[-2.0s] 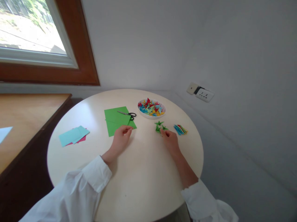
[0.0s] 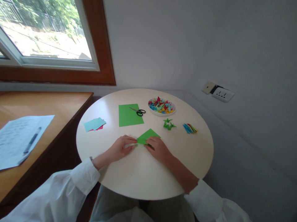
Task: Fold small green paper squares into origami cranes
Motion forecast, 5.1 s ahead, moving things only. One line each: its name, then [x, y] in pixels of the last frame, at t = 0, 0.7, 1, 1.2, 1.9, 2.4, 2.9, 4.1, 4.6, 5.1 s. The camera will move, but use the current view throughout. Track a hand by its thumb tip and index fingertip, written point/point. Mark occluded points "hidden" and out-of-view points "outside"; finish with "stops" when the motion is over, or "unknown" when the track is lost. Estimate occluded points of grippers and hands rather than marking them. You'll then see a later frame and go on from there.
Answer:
small green paper square: [148, 137] [144, 137] stops
left hand: [135, 146]/[140, 144] [131, 151]/[137, 148] [132, 152]/[137, 145] [132, 152]/[138, 145] [131, 152]/[136, 146] [132, 153]/[136, 147] [132, 153]/[136, 147] [131, 152]/[135, 146] [132, 152]/[136, 147] [134, 153]/[137, 146]

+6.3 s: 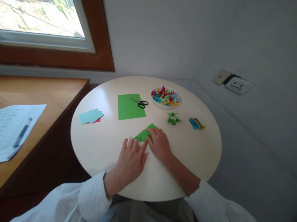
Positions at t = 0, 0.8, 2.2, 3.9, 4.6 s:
small green paper square: [145, 134] [149, 134] [149, 134] [146, 136] [145, 148]
right hand: [149, 136]/[146, 132] [156, 145]/[148, 142] [154, 146]/[146, 142] [146, 140]/[149, 127] [154, 149]/[148, 150]

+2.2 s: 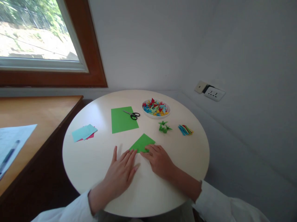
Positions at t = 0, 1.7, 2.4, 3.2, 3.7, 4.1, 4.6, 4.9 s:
small green paper square: [142, 144] [139, 147] [140, 160] [138, 149] stops
right hand: [148, 156]/[140, 153] [140, 151]/[141, 138] [148, 159]/[143, 161] [144, 152]/[148, 157] [142, 153]/[146, 156] stops

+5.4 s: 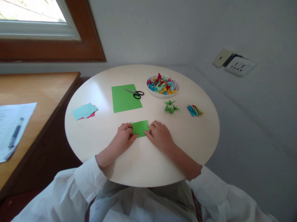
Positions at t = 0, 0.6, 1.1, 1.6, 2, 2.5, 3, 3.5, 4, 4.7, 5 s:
left hand: [137, 134]/[133, 138] [137, 134]/[134, 135] [135, 134]/[143, 132] [135, 136]/[144, 137] [137, 140]/[145, 137] [147, 144]/[149, 134] [149, 148]/[147, 134] [142, 149]/[144, 136] [137, 153]/[139, 140] [149, 151]/[142, 135] [153, 151]/[143, 135]
right hand: [145, 132]/[149, 133] [145, 132]/[149, 133] [145, 132]/[149, 134] [146, 131]/[148, 130] [152, 128]/[148, 126] [154, 130]/[144, 130] [151, 132]/[143, 131] stops

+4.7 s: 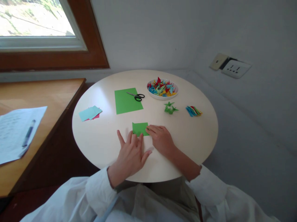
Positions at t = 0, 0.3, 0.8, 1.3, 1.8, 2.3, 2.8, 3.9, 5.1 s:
left hand: [150, 149]/[143, 135] [153, 149]/[144, 134] [157, 150]/[150, 136] [151, 152]/[145, 137] [147, 151]/[144, 137] [142, 151]/[139, 138] [139, 151]/[136, 137] [141, 154]/[139, 138] unknown
right hand: [152, 133]/[145, 131] [151, 133]/[145, 131] [150, 133]/[145, 131] [151, 133]/[145, 131] [152, 133]/[145, 131] [152, 133]/[145, 131] [151, 133]/[145, 131] [149, 137]/[140, 137] [159, 135]/[151, 137]

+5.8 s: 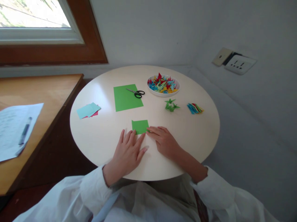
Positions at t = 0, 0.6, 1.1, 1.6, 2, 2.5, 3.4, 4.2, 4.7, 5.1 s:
small green paper square: [140, 127] [141, 127] [140, 127] [139, 127] [139, 127] [137, 128] [139, 129] [143, 129] [145, 132] [145, 132]
left hand: [145, 148]/[144, 134] [136, 148]/[136, 136] [134, 149]/[134, 136] [136, 150]/[135, 136] [137, 150]/[136, 135] [137, 151]/[135, 136] [129, 151]/[132, 139] [138, 152]/[138, 136] [140, 150]/[139, 138] [141, 149]/[138, 140]
right hand: [156, 137]/[145, 134] [155, 136]/[145, 134] [148, 131]/[144, 132] [139, 132]/[139, 121] [139, 133]/[140, 123] [138, 130]/[141, 130] [135, 133]/[140, 130] [142, 127]/[146, 129] [144, 121]/[148, 126] [147, 122]/[147, 125]

